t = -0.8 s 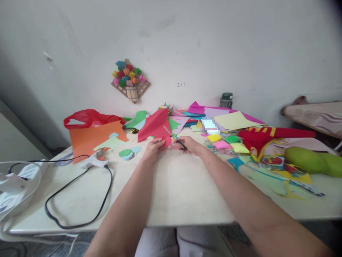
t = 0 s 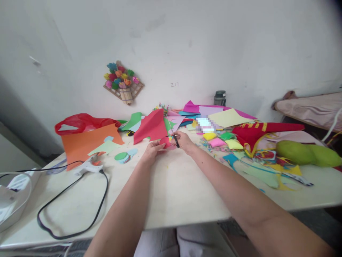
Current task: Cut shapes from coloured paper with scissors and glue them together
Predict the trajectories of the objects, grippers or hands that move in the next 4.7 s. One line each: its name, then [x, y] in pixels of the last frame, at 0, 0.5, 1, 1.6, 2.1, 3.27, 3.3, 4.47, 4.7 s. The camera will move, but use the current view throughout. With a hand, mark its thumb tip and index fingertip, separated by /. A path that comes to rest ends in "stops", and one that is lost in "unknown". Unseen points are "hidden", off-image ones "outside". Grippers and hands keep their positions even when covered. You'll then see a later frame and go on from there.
black-handled scissors: [174, 136] [175, 135] [172, 136] [171, 141] stops
left hand: [166, 144]/[165, 145] [163, 142]/[161, 143] [165, 143]/[162, 144] [159, 141]/[158, 142] stops
right hand: [169, 142]/[171, 136] [168, 140]/[172, 136] [166, 142]/[169, 137] [168, 146]/[174, 149] [167, 149]/[172, 150] [167, 150]/[171, 149] stops

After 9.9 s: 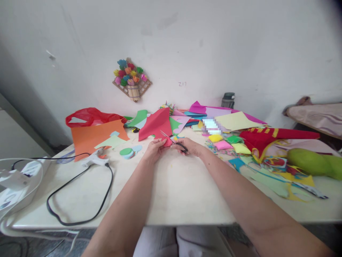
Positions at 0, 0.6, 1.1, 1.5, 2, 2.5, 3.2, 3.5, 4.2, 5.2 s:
black-handled scissors: [174, 141] [174, 142] [174, 143] [178, 139] [182, 136] [181, 136] [179, 138] [176, 139] [176, 141] [175, 142]
left hand: [166, 141]/[165, 142] [166, 140]/[166, 141] [167, 140]/[165, 141] [167, 141]/[166, 139] [174, 146]/[173, 140] [174, 146]/[172, 146] [168, 138]/[166, 141] [167, 138]/[164, 141] stops
right hand: [172, 148]/[175, 148] [172, 147]/[176, 148] [171, 147]/[176, 148] [174, 146]/[178, 144] [176, 142]/[179, 136] [178, 142]/[178, 135] [171, 141]/[176, 142] [172, 144]/[177, 147] [173, 145]/[176, 149] [172, 147]/[176, 148]

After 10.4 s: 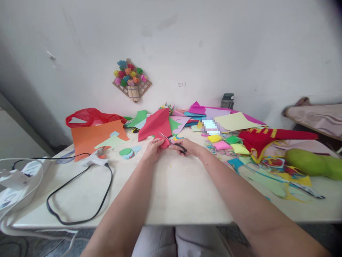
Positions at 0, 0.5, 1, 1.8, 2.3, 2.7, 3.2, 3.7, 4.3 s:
black-handled scissors: [173, 143] [173, 143] [173, 142] [173, 142] [173, 142] [174, 143] [179, 136] [179, 135] [178, 139]
left hand: [165, 140]/[164, 140] [165, 140]/[165, 141] [165, 140]/[165, 141] [166, 141]/[166, 141] [166, 141]/[165, 141] [165, 140]/[163, 140] [173, 146]/[170, 146] [167, 139]/[170, 142] [167, 139]/[165, 140]
right hand: [170, 148]/[173, 150] [170, 148]/[174, 149] [169, 148]/[174, 149] [169, 147]/[174, 149] [169, 148]/[175, 149] [171, 148]/[176, 149] [174, 144]/[175, 136] [174, 141]/[175, 134] [170, 143]/[174, 141]

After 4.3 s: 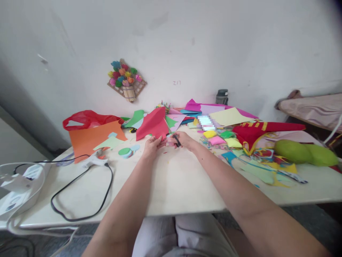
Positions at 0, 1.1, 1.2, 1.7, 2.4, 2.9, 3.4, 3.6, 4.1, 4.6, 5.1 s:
black-handled scissors: [174, 136] [170, 140] stops
right hand: [167, 141]/[171, 139] [165, 146]/[170, 146] stops

